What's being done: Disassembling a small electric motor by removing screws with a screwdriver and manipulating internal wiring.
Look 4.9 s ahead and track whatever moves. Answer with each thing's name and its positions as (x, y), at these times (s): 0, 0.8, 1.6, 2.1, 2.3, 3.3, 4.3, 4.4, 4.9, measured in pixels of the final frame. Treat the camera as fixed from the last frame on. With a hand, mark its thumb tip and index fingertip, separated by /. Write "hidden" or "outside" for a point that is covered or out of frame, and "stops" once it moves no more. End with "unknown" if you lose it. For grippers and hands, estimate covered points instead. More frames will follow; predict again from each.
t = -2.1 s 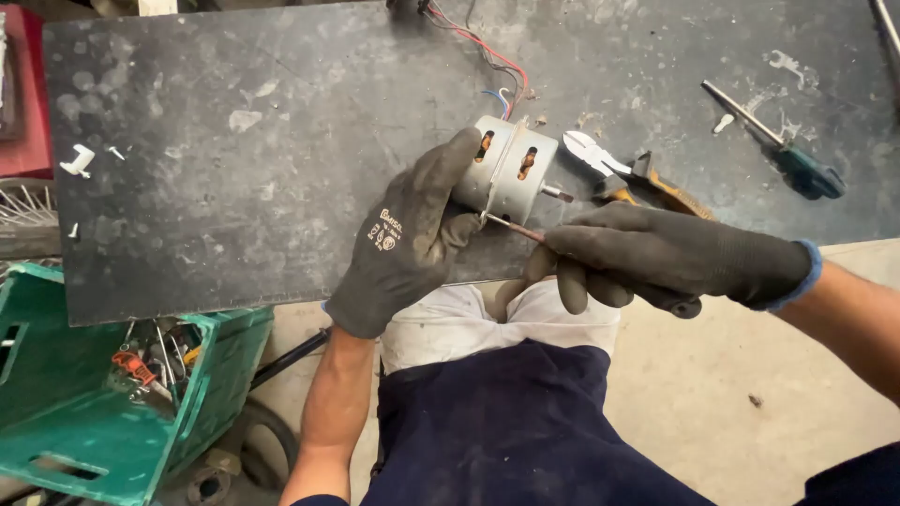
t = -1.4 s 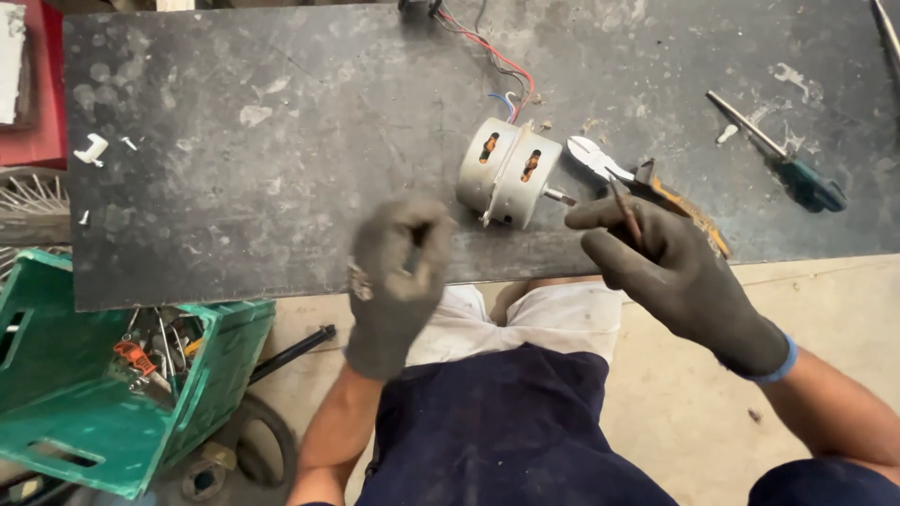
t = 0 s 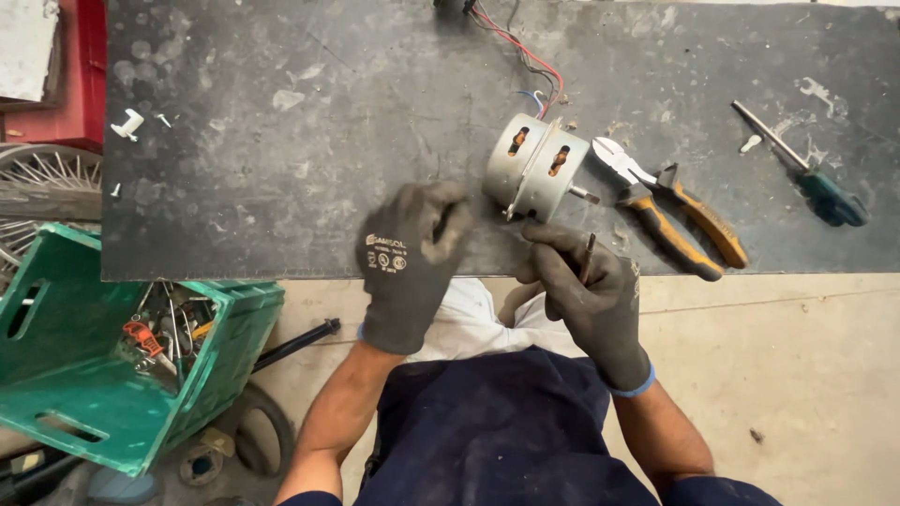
small grey electric motor with wires: (536, 167) (536, 167) (553, 175) (568, 165) stops
red-shaft screwdriver with black handle: (586, 261) (581, 270) (627, 244) (644, 261) (619, 255) (716, 174) stops
short silver screw: (509, 212) (509, 212) (570, 225) hidden hidden hidden (556, 246) (552, 245) (547, 263)
left hand: (468, 205)/(460, 198) (520, 235)/(500, 217) (543, 275)/(555, 238) (580, 274)/(576, 253) (539, 250)/(532, 236) (518, 275)/(506, 276) (495, 202)/(475, 193) (492, 214)/(461, 203) (553, 265)/(545, 248)
right hand: (534, 254)/(526, 230) (529, 255)/(525, 234) (572, 233)/(574, 241) (592, 261)/(587, 282) (583, 257)/(577, 242) (544, 288)/(533, 270) (545, 254)/(529, 240) (541, 249)/(523, 239) (545, 268)/(532, 263)

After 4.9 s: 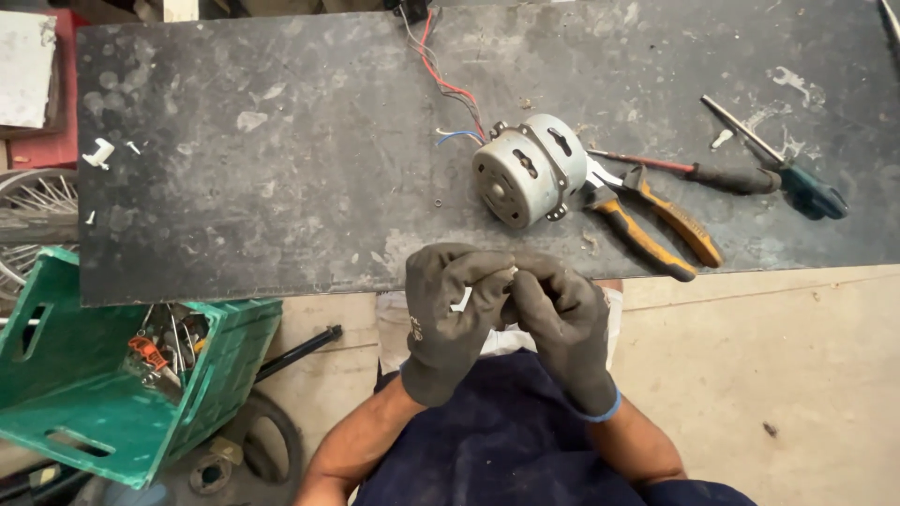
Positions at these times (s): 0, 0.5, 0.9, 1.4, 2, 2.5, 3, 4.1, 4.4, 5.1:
short silver screw: (513, 270) (509, 262) (506, 263) (499, 259) (490, 256) hidden hidden (234, 143) stops
small metal nut: hidden hidden hidden (383, 183) (282, 149) (197, 121) stops
small metal washer: (438, 203) (438, 203) (415, 196) (392, 188) (291, 150) (212, 120) (212, 120) (212, 120) (212, 120) hidden
left hand: (513, 274)/(506, 257) (430, 196)/(412, 196) (449, 212)/(433, 209) (369, 210)/(370, 179) (260, 155)/(219, 98) (449, 276)/(462, 265) (225, 184)/(242, 160) (401, 319)/(399, 326) (425, 387)/(413, 381) (146, 453)/(173, 435)
right hand: (514, 275)/(501, 270) (502, 280)/(498, 269) (502, 282)/(496, 264) (494, 276)/(485, 265) (485, 270)/(480, 267) (455, 280)/(446, 301) (458, 294)/(438, 296) (425, 338)/(409, 322) (426, 391)/(424, 391) (411, 435)/(418, 438)

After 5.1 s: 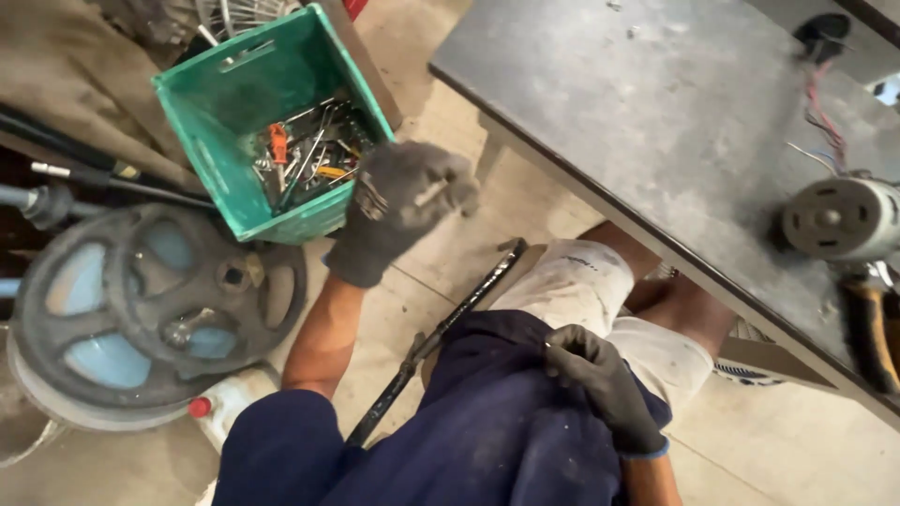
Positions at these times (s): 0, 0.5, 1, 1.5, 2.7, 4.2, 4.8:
white plastic bracket: hidden hidden hidden hidden outside (729, 421) (715, 393)
left hand: (477, 183)/(467, 192) (315, 174)/(310, 169) (247, 219)/(246, 221) (349, 160)/(355, 171) outside (713, 423)/(717, 417) (658, 391)/(683, 382)
right hand: (549, 348)/(550, 354) (518, 319)/(516, 325) (500, 310)/(498, 337) (532, 322)/(531, 345) (674, 372)/(656, 380) (726, 430)/(733, 422) (747, 410)/(749, 382)

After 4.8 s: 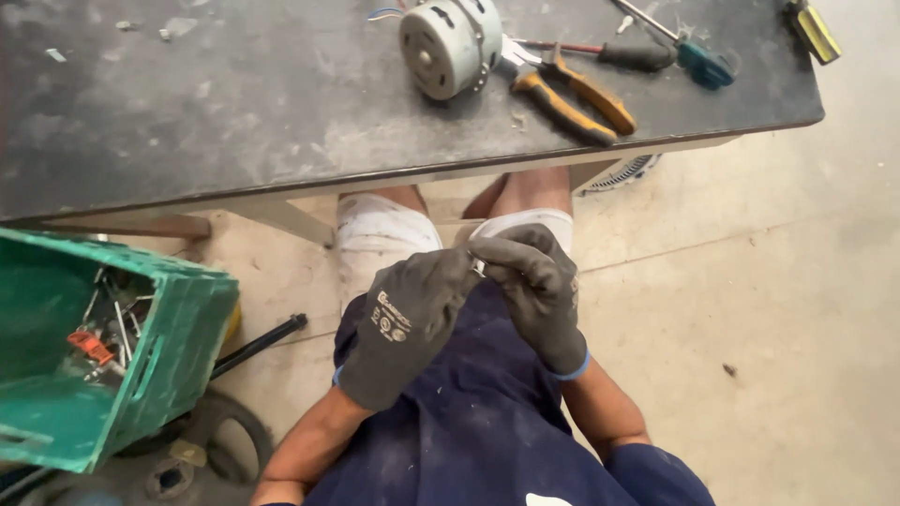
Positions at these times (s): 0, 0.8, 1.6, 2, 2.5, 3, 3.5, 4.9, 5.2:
red-shaft screwdriver with black handle: (596, 51) (596, 51) (596, 51) (643, 38) (478, 160) (486, 152) (501, 174) (498, 172) (493, 157)
white plastic bracket: (478, 264) (383, 185) (281, 126) (294, 156) (327, 110) (343, 115) (362, 130) (358, 121) (362, 118)
left hand: (457, 295)/(463, 272) (402, 188)/(405, 195) (292, 124)/(305, 133) (297, 155)/(298, 150) (329, 104)/(356, 125) (349, 113)/(370, 125) (379, 134)/(383, 128) (371, 125)/(366, 136) (373, 121)/(383, 120)
right hand: (487, 266)/(479, 239) (630, 101)/(619, 105) (648, 68)/(648, 64) (648, 70)/(644, 37) (487, 161)/(488, 149) (497, 143)/(492, 150) (516, 185)/(530, 150) (516, 206)/(548, 118) (551, 134)/(542, 115)

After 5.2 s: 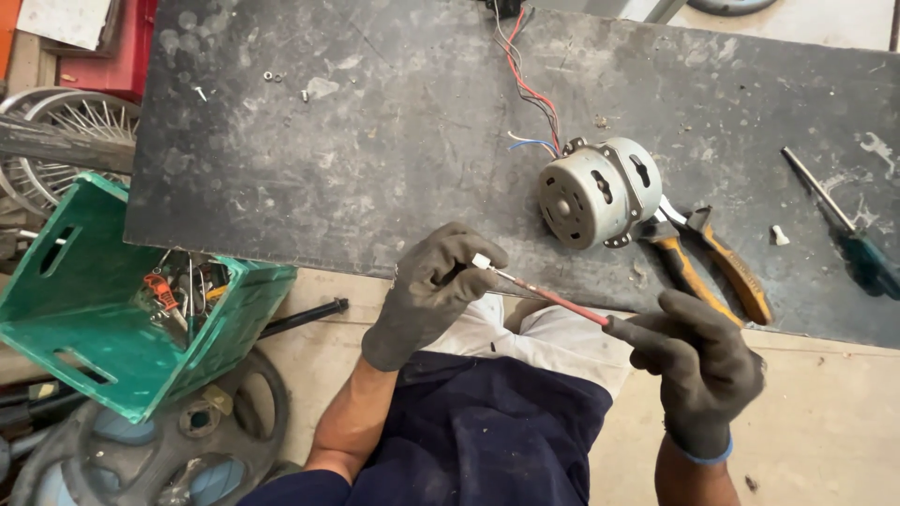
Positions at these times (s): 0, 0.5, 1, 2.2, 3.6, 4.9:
red-shaft screwdriver with black handle: (600, 320) (597, 321) (588, 319) (594, 323) (579, 329) (588, 314)
white plastic bracket: (481, 261) (481, 259) (479, 256) (468, 249) (475, 259) (460, 243)
left hand: (493, 277)/(501, 262) (492, 274)/(483, 273) (493, 267)/(496, 258) (474, 264)/(482, 234) (493, 271)/(491, 247) (464, 250)/(486, 248)
right hand: (676, 334)/(670, 300) (674, 338)/(660, 303) (606, 378)/(662, 284) (609, 339)/(628, 352) (577, 379)/(638, 297) (616, 334)/(637, 340)

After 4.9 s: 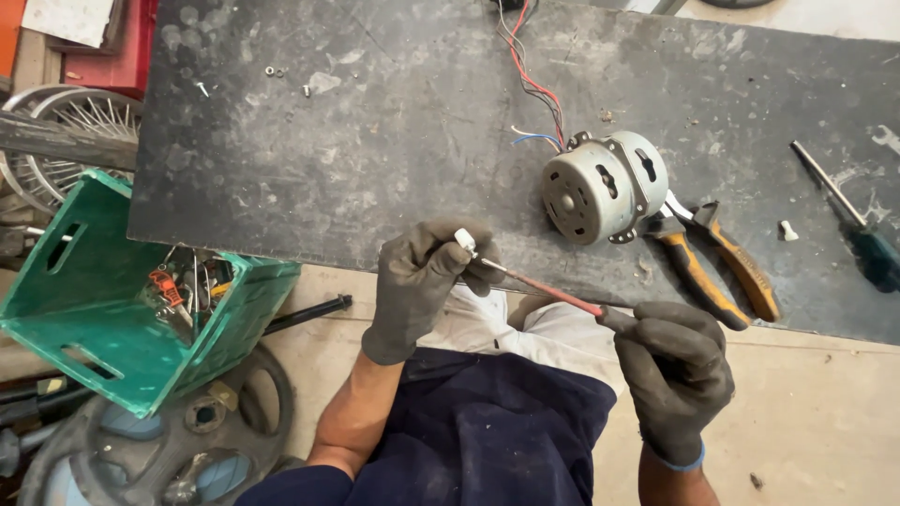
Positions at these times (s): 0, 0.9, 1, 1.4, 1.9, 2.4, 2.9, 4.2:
white plastic bracket: (464, 239) (479, 250) (479, 245) (483, 249) (488, 248) (489, 249) (488, 245) (493, 242)
left hand: (468, 245)/(490, 243) (484, 259)/(494, 243) (479, 256)/(493, 239) (485, 259)/(495, 241) (486, 257)/(499, 238) stops
right hand: (622, 331)/(643, 336) (658, 346)/(639, 315) (608, 356)/(665, 312) (668, 329)/(642, 323) (679, 336)/(629, 328) (660, 330)/(629, 323) (679, 337)/(626, 307) (643, 345)/(661, 315)

